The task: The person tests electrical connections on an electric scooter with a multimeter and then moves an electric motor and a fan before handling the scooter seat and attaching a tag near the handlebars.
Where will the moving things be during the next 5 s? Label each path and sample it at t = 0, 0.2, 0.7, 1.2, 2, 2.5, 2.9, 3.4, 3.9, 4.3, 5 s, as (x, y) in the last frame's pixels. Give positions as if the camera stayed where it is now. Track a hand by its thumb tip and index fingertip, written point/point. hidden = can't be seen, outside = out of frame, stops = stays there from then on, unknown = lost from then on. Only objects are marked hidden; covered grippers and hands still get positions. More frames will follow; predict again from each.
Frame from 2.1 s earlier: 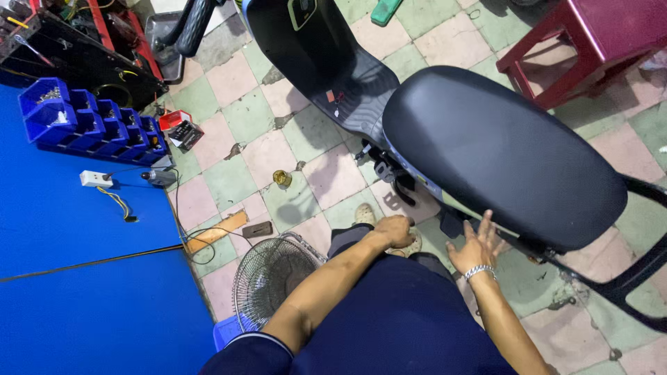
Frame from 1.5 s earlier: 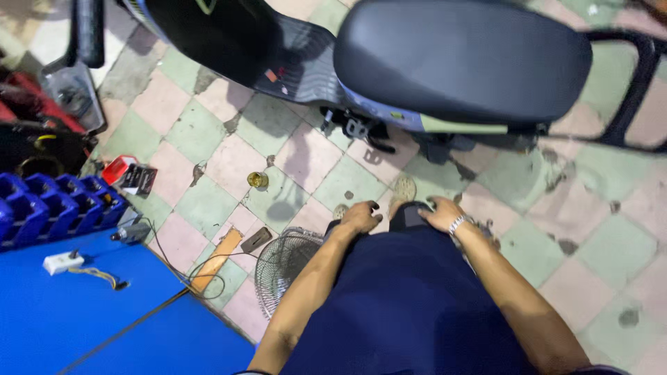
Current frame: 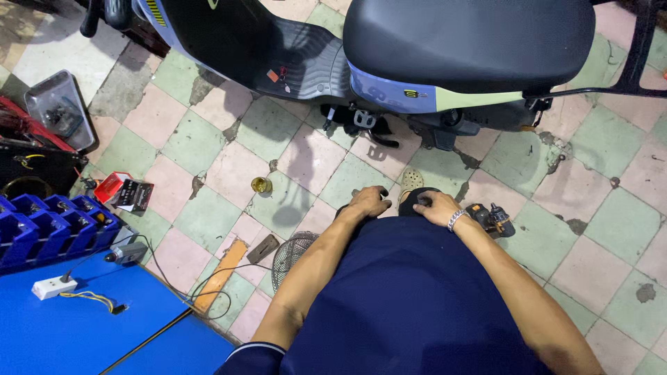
keychain with orange tag, red clip and small charm: (278, 77) (278, 77) (278, 77) (278, 77) (278, 77) (278, 77) (278, 77) (282, 85) (361, 149) (447, 204) (482, 132)
left hand: (389, 204)/(384, 192) (388, 204)/(383, 193) (403, 206)/(399, 197) (478, 196)/(463, 190) (431, 179)/(425, 179) (367, 131)/(366, 137) (304, 106)/(301, 111) (300, 52)/(295, 54) (352, 147)/(351, 152) (430, 209)/(429, 209) (456, 146)/(452, 144)
right hand: (415, 207)/(422, 196) (415, 207)/(422, 196) (430, 212)/(436, 200) (488, 203)/(491, 193) (462, 161)/(460, 155) (387, 29)/(384, 5) (321, 63)/(320, 53) (348, 129)/(353, 122) (374, 169)/(377, 162) (440, 191)/(433, 191) (484, 121)/(473, 122)

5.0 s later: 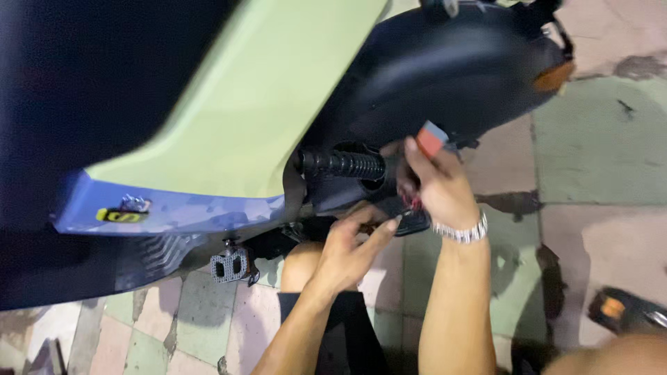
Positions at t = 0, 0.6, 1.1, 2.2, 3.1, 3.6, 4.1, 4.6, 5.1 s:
keychain with orange tag, red clip and small charm: (421, 170) (413, 209) (433, 206) (445, 209) (456, 195) (459, 196) (431, 206) (405, 213) (411, 222)
left hand: (394, 230)/(388, 227) (391, 224)/(393, 217) (401, 211)/(397, 199) (413, 216)/(410, 209) (314, 70)/(310, 41) (334, 74)/(330, 47) (381, 198)/(384, 192) (347, 190)/(348, 187) (378, 208)/(380, 197)
right hand: (406, 146)/(388, 161) (409, 206)/(386, 219) (423, 208)/(409, 205) (424, 205)/(428, 226) (430, 189)/(423, 195) (430, 190)/(426, 200) (410, 201)/(402, 202) (461, 188)/(412, 166) (484, 200)/(469, 158)

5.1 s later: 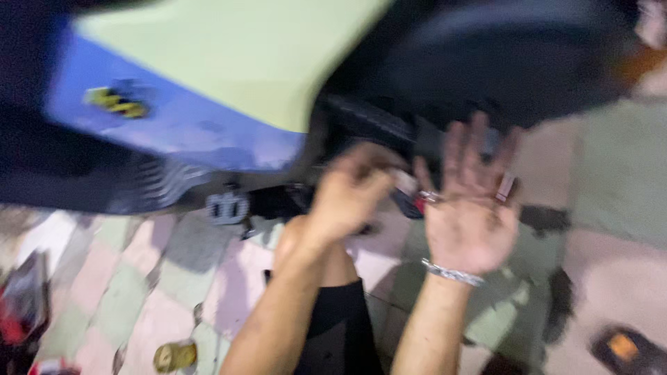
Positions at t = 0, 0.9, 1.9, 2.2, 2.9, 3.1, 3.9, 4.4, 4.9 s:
keychain with orange tag, red clip and small charm: (429, 194) (306, 224) outside outside outside hidden hidden hidden hidden
left hand: (394, 176)/(398, 165) (288, 235)/(299, 224) outside unknown
right hand: (522, 184)/(516, 133) (324, 196)/(317, 199) outside/(75, 211) outside outside outside unknown

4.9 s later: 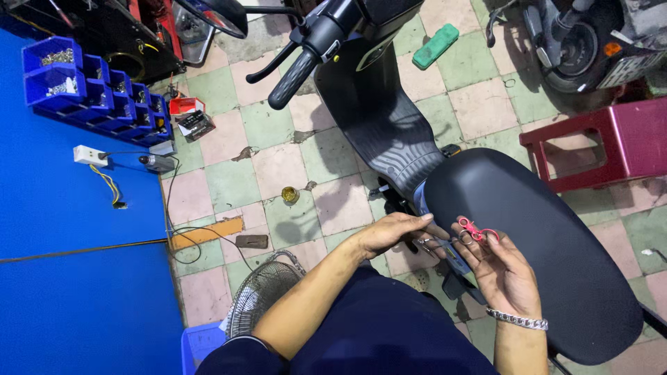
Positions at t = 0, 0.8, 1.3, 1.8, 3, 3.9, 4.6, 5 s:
keychain with orange tag, red clip and small charm: (465, 231) (464, 233) (396, 240) (377, 232) (403, 241) (401, 231) (425, 258) (457, 275)
left hand: (430, 215)/(446, 238) (428, 216)/(441, 237) (407, 214)/(416, 228) (386, 215)/(393, 220) (414, 223)/(421, 231) (395, 209)/(402, 222) (433, 244)/(437, 252) (467, 269)/(464, 279)
right hand: (494, 235)/(486, 236) (491, 238)/(483, 232) (438, 256)/(439, 236) (427, 261)/(427, 248) (421, 235)/(425, 234) (439, 231)/(438, 233) (445, 264)/(444, 257) (529, 321)/(540, 321)

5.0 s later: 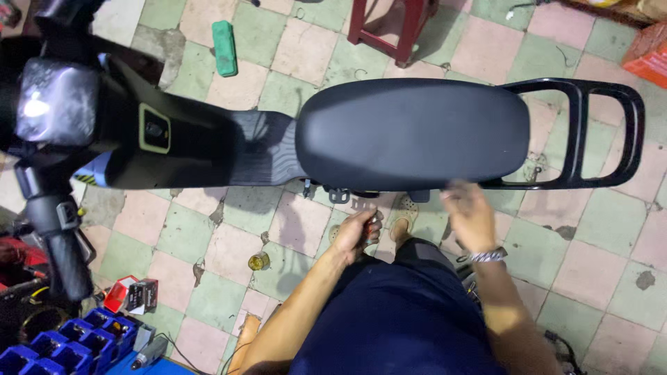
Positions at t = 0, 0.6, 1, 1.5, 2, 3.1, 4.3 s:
keychain with orange tag, red clip and small charm: (372, 221) (429, 194) (433, 187) (429, 166) (432, 161) (383, 170) (379, 178)
left hand: (373, 208)/(379, 218) (425, 182)/(432, 194) (429, 177)/(435, 187) (425, 157)/(433, 165) (429, 152)/(436, 159) (345, 163)/(378, 140) (343, 170)/(376, 149)
right hand: (444, 196)/(454, 184) (499, 141)/(520, 139) (502, 129)/(518, 144) (503, 108)/(526, 121) (508, 106)/(528, 118) (407, 169)/(396, 168) (399, 190)/(395, 192)

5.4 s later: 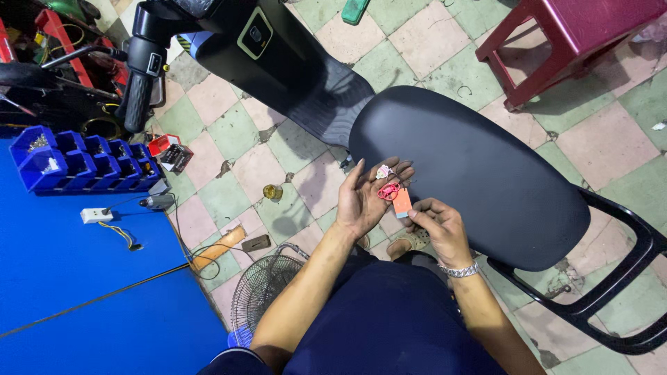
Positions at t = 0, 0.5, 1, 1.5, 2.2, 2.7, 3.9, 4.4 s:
keychain with orange tag, red clip and small charm: (394, 193) (380, 193) (322, 186) (264, 182) (278, 147) (170, 6) hidden hidden
left hand: (361, 160)/(397, 159) (345, 159)/(382, 158) (296, 161)/(328, 159) (254, 168)/(279, 162) (254, 133)/(261, 126) (242, 127)/(251, 125) (146, 127)/(149, 125) (190, 49)/(194, 32)
right hand: (413, 212)/(410, 210) (397, 205)/(397, 200) (325, 198)/(333, 188) (264, 193)/(259, 180) (280, 139)/(285, 139) (159, 5)/(166, 14) (136, 9)/(140, 1) (164, 23)/(171, 16)

